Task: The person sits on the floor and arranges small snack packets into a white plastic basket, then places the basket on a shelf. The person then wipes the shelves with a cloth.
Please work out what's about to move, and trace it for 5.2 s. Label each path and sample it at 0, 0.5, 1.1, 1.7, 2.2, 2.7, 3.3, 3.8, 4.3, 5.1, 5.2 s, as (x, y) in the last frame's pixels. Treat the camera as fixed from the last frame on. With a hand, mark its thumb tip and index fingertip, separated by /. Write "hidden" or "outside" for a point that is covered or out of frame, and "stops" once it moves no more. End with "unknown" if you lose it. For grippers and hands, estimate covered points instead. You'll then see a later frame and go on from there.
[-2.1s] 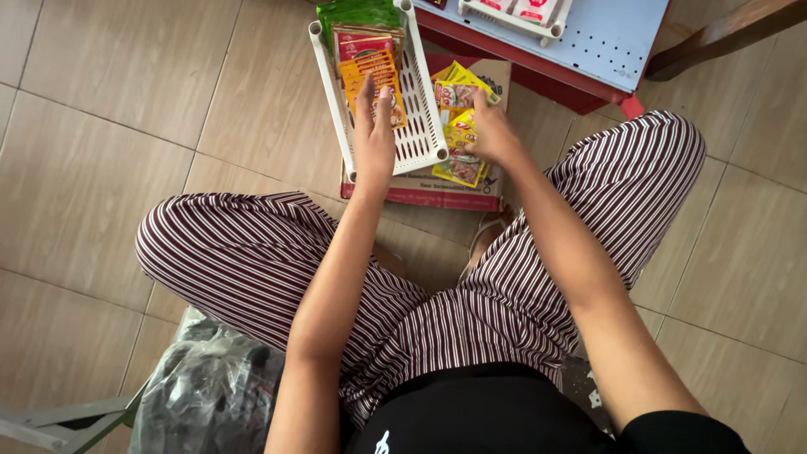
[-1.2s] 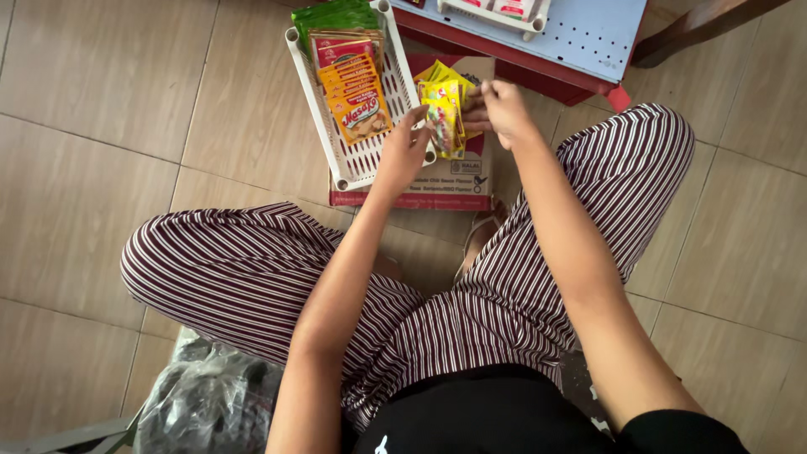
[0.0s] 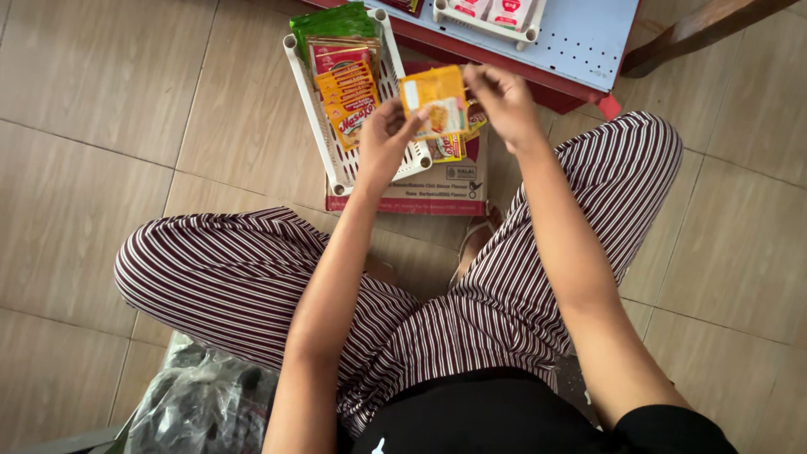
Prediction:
orange seasoning packet: (434, 101) (398, 90) (389, 89) (384, 86) (313, 102) (209, 112) (224, 116) (235, 111) (313, 110) (315, 104) (309, 104)
orange seasoning packet: hidden hidden (496, 75) (410, 125) (321, 135) (326, 152) (314, 164) (334, 174) stops
orange seasoning packet: hidden hidden hidden hidden (331, 76) (249, 76) (268, 79) (281, 80) (369, 98) (365, 117) (360, 111)
left hand: (425, 114)/(420, 108) (391, 102)/(389, 98) (381, 101)/(380, 97) (389, 105)/(391, 95) (338, 106)/(331, 90) (232, 113)/(222, 100) (252, 114)/(242, 100) (263, 113)/(258, 100) (337, 120)/(328, 104) stops
right hand: (470, 78)/(461, 80) (477, 118)/(477, 108) (513, 74)/(513, 67) (437, 87)/(437, 79) (397, 100)/(398, 95) (387, 112)/(380, 108) (361, 134)/(357, 124) (369, 108)/(366, 76) (381, 112)/(381, 105) (409, 101)/(390, 97) (410, 87)/(403, 67)

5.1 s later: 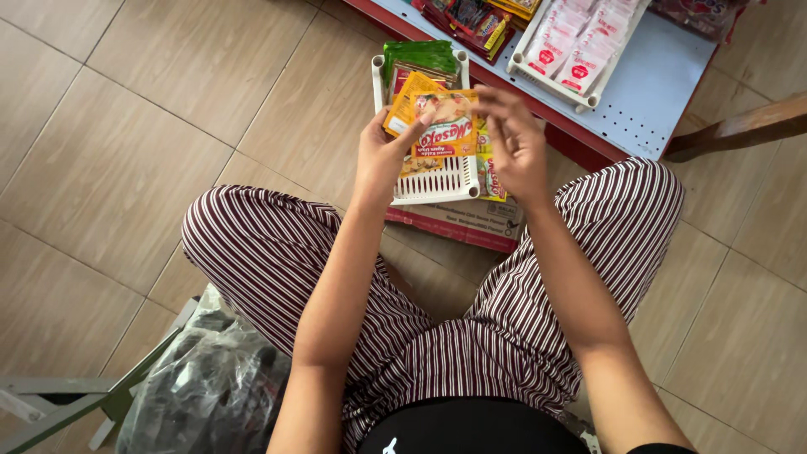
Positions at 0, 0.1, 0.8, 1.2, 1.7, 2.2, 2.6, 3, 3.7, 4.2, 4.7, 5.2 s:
orange seasoning packet: (406, 101) (400, 100) (373, 79) (387, 81) (398, 83) (444, 112) (474, 108) (450, 129) (418, 155) (414, 148) (418, 151) (422, 147)
orange seasoning packet: (444, 124) (440, 117) (468, 119) (423, 155) (425, 153) (428, 159) hidden hidden hidden hidden hidden hidden
left hand: (425, 116)/(421, 109) (420, 114)/(416, 107) (365, 88)/(365, 88) (378, 89)/(376, 82) (386, 91)/(386, 86) (436, 117)/(434, 107) (467, 144)/(459, 109) (437, 125)/(440, 109) (394, 145)/(402, 147) (417, 162)/(406, 140) (423, 168)/(390, 152) (414, 158)/(386, 123)
right hand: (486, 120)/(472, 111) (490, 108)/(489, 90) (482, 115)/(482, 109) (430, 157)/(419, 145) (423, 141)/(423, 126) (462, 127)/(466, 109) (473, 142)/(480, 125) (476, 127)/(496, 94) (428, 155)/(433, 153) (429, 150)/(444, 148) (424, 172)/(450, 141) (427, 169)/(462, 117)

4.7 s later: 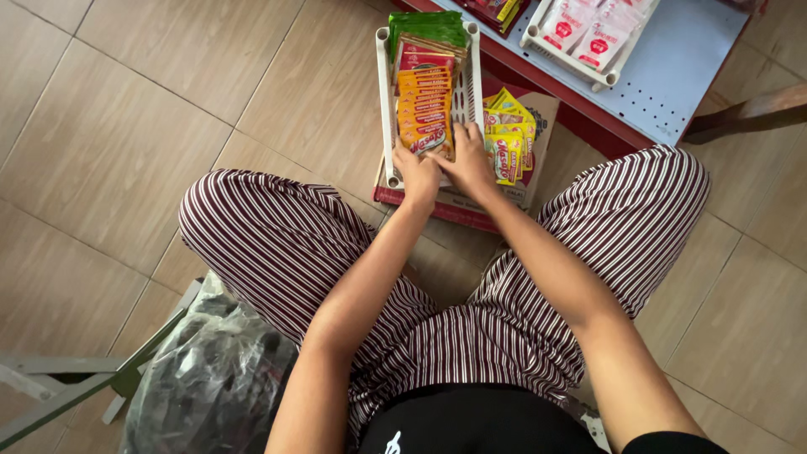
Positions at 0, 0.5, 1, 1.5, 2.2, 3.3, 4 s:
orange seasoning packet: (426, 136) (430, 132) (433, 128) (436, 129) (439, 127) (444, 137) (454, 139)
left hand: (431, 154)/(397, 137) (422, 143)/(392, 107) (432, 142)/(397, 100) (435, 147)/(405, 92) (440, 143)/(405, 94) (433, 135)/(403, 85) (444, 110)/(445, 86)
right hand: (433, 158)/(459, 125) (436, 155)/(473, 99) (434, 151)/(470, 100) (432, 147)/(464, 95) (433, 148)/(473, 99) (439, 149)/(480, 87) (504, 167)/(532, 106)

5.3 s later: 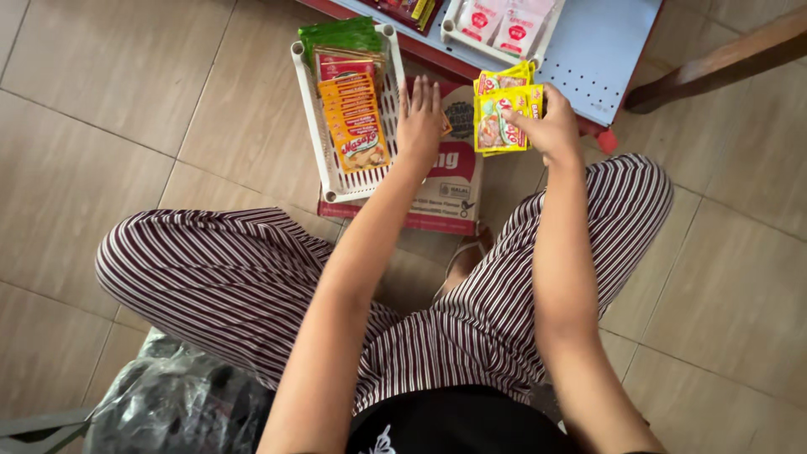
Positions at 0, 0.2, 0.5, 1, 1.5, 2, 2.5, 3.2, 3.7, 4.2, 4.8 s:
orange seasoning packet: (445, 126) (445, 123) (440, 127) (416, 73) (328, 173) (321, 203) (335, 190) (331, 187) (327, 185) (331, 192) (315, 225)
bunch of yellow Masako packets: (507, 112) (514, 106) (513, 106) (493, 108) (441, 140) (414, 176) (414, 176) (414, 176) (414, 176) (414, 176) (418, 161)
left hand: (435, 112)/(433, 79) (432, 106)/(428, 90) (430, 99)/(426, 83) (414, 64)/(407, 47) (314, 156)/(309, 141) (313, 159)/(319, 152) (277, 142)/(307, 144) (303, 145)/(331, 143) (305, 144)/(327, 143) (305, 145)/(326, 143) (295, 147)/(310, 128)
right hand: (504, 112)/(521, 96) (514, 107)/(527, 89) (512, 109)/(526, 89) (493, 111)/(504, 90) (446, 131)/(476, 95) (355, 182)/(360, 182) (362, 184)/(373, 176) (351, 191)/(370, 154) (348, 191)/(372, 138) (357, 190)/(385, 135) (421, 177)/(457, 126)

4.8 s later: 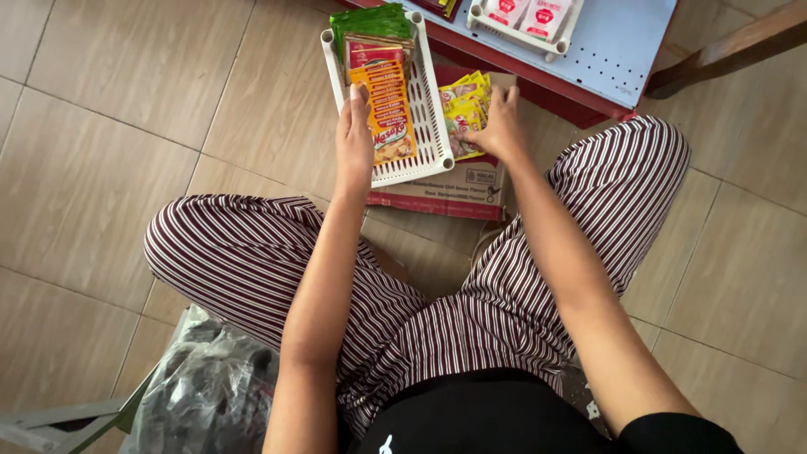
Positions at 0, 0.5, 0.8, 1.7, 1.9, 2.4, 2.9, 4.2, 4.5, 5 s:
yellow Masako packet: hidden hidden (435, 124) (405, 103) (411, 96) (427, 111) (395, 147) (394, 165) hidden hidden
yellow Masako packet: hidden hidden hidden hidden hidden (328, 78) (321, 79) (404, 135) (395, 156) (393, 149)
yellow Masako packet: hidden hidden hidden hidden hidden (292, 46) (282, 47) (296, 79) stops
left hand: (353, 96)/(363, 84) (369, 103)/(373, 96) (423, 133)/(406, 104) (399, 116)/(389, 104) (400, 115)/(391, 109) (320, 86)/(313, 84) (316, 88)/(311, 83) (304, 85)/(308, 82) (307, 87)/(311, 81) (308, 88)/(316, 82)
right hand: (460, 138)/(496, 85) (471, 116)/(490, 86) (437, 131)/(440, 99) (434, 119)/(430, 112) (441, 103)/(442, 104) (445, 104)/(447, 105) (411, 136)/(415, 130) (419, 142)/(425, 136) (405, 162)/(416, 149) (400, 160)/(421, 132)

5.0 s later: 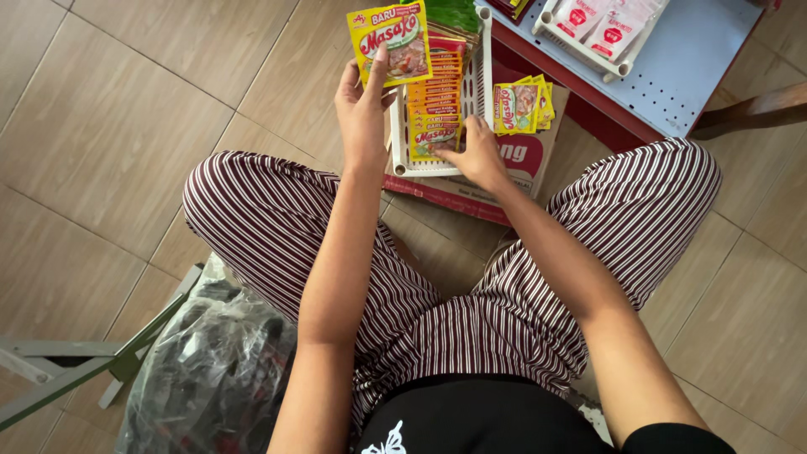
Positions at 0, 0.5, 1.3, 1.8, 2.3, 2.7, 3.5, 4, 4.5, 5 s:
yellow Masako packet: (391, 44) (435, 70) (439, 144) (434, 154) stops
bunch of yellow Masako packets: (522, 106) (522, 106) (522, 106) (525, 108) (514, 110) (496, 51) (389, 111) (390, 108) (402, 102) (389, 73)
yellow Masako packet: hidden hidden hidden hidden hidden (518, 45) (447, 81) (444, 82) (455, 81) (471, 99)
left hand: (380, 58)/(386, 55) (423, 77)/(422, 75) (391, 64)/(412, 66) (402, 67)/(423, 66) (400, 73)/(419, 77) (422, 90)/(407, 71) (428, 82)/(421, 70) (417, 83)/(413, 76) (412, 91)/(412, 86) (394, 73)/(393, 68)
right hand: (438, 153)/(463, 130) (478, 103)/(483, 98) (450, 147)/(460, 141) (508, 109)/(534, 90) (506, 113)/(541, 93) (513, 53)/(536, 25) (446, 85)/(454, 48) (442, 85)/(448, 61) (459, 80)/(462, 75) (491, 97)/(488, 92)

